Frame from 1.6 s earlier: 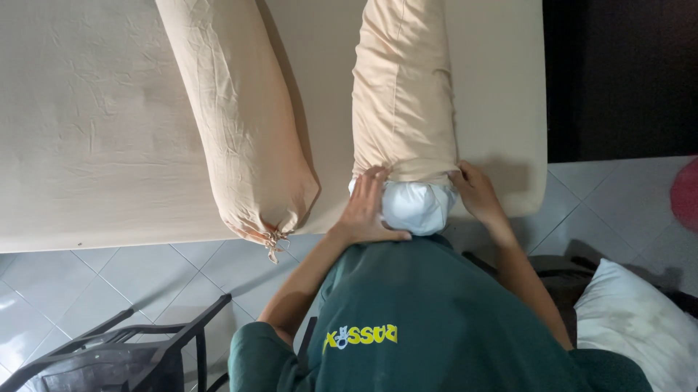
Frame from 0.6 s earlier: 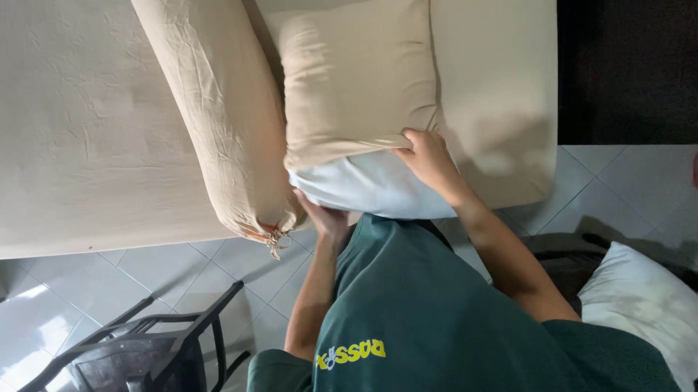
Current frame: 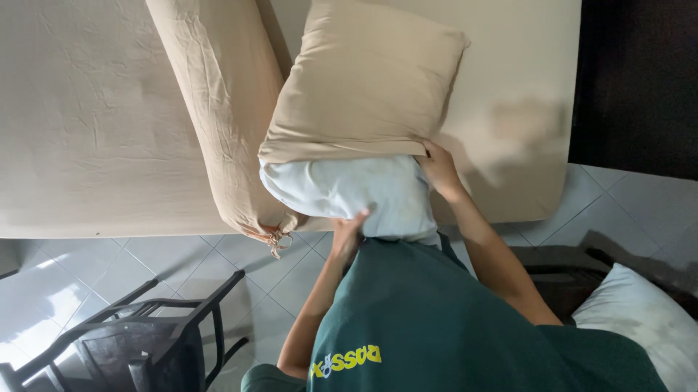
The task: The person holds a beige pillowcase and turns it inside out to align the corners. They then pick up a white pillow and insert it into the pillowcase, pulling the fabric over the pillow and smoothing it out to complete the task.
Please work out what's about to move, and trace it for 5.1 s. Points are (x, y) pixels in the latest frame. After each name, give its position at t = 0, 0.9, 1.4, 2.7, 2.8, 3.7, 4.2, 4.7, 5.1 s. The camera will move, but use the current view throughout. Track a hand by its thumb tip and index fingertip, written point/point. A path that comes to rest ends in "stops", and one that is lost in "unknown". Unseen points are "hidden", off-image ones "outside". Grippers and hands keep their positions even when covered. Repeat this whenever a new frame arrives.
beige pillowcase: (365, 82) (436, 65) (428, 67) (393, 79) (393, 84) (396, 79) (405, 90) (450, 94) (438, 99)
white pillow: (354, 191) (411, 182) (447, 203) (419, 194) (415, 198) (371, 178) (304, 178) (372, 180) (366, 187)
left hand: (367, 203)/(362, 203) (416, 179)/(403, 186) (455, 211)/(398, 148) (411, 190)/(350, 149) (414, 211)/(372, 154) (401, 185)/(393, 193) (409, 179)/(404, 182) (422, 180)/(427, 182) (418, 186)/(424, 189)
right hand: (414, 152)/(412, 145) (439, 141)/(449, 156) (414, 165)/(425, 164) (452, 170)/(446, 157) (421, 180)/(429, 158) (449, 159)/(446, 154) (410, 227)/(419, 226) (470, 207)/(472, 199) (458, 193)/(457, 200)

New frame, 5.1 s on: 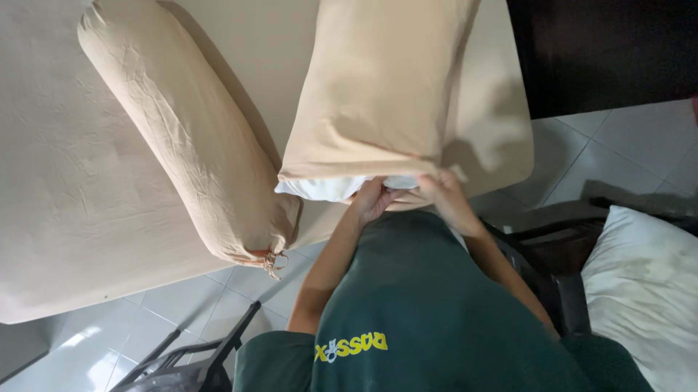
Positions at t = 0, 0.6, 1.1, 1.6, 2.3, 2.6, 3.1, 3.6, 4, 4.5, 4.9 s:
beige pillowcase: (380, 87) (388, 72) (393, 70) (421, 70) (421, 56) (412, 49) (415, 51) (420, 46) (424, 43) (451, 43) (444, 61)
white pillow: (333, 187) (386, 147) (403, 137) (423, 134) (405, 127) (409, 128) (413, 129) (420, 124) (417, 117) (486, 104) (484, 129)
left hand: (388, 175)/(396, 176) (295, 133)/(284, 114) (288, 141)/(285, 158) (312, 140)/(320, 135) (341, 139)/(342, 136) (369, 155)/(375, 128) (367, 147)/(362, 142) (379, 131)/(374, 127) (387, 142)/(390, 125) (393, 103)/(391, 88) (401, 122)/(374, 126)
right hand: (413, 173)/(415, 179) (507, 116)/(516, 126) (585, 100)/(587, 107) (609, 101)/(614, 107) (419, 94)/(398, 72) (417, 107)/(381, 79) (413, 98)/(383, 80) (424, 89)/(397, 67) (416, 73)/(401, 56) (391, 118)/(418, 79) (403, 131)/(415, 122)

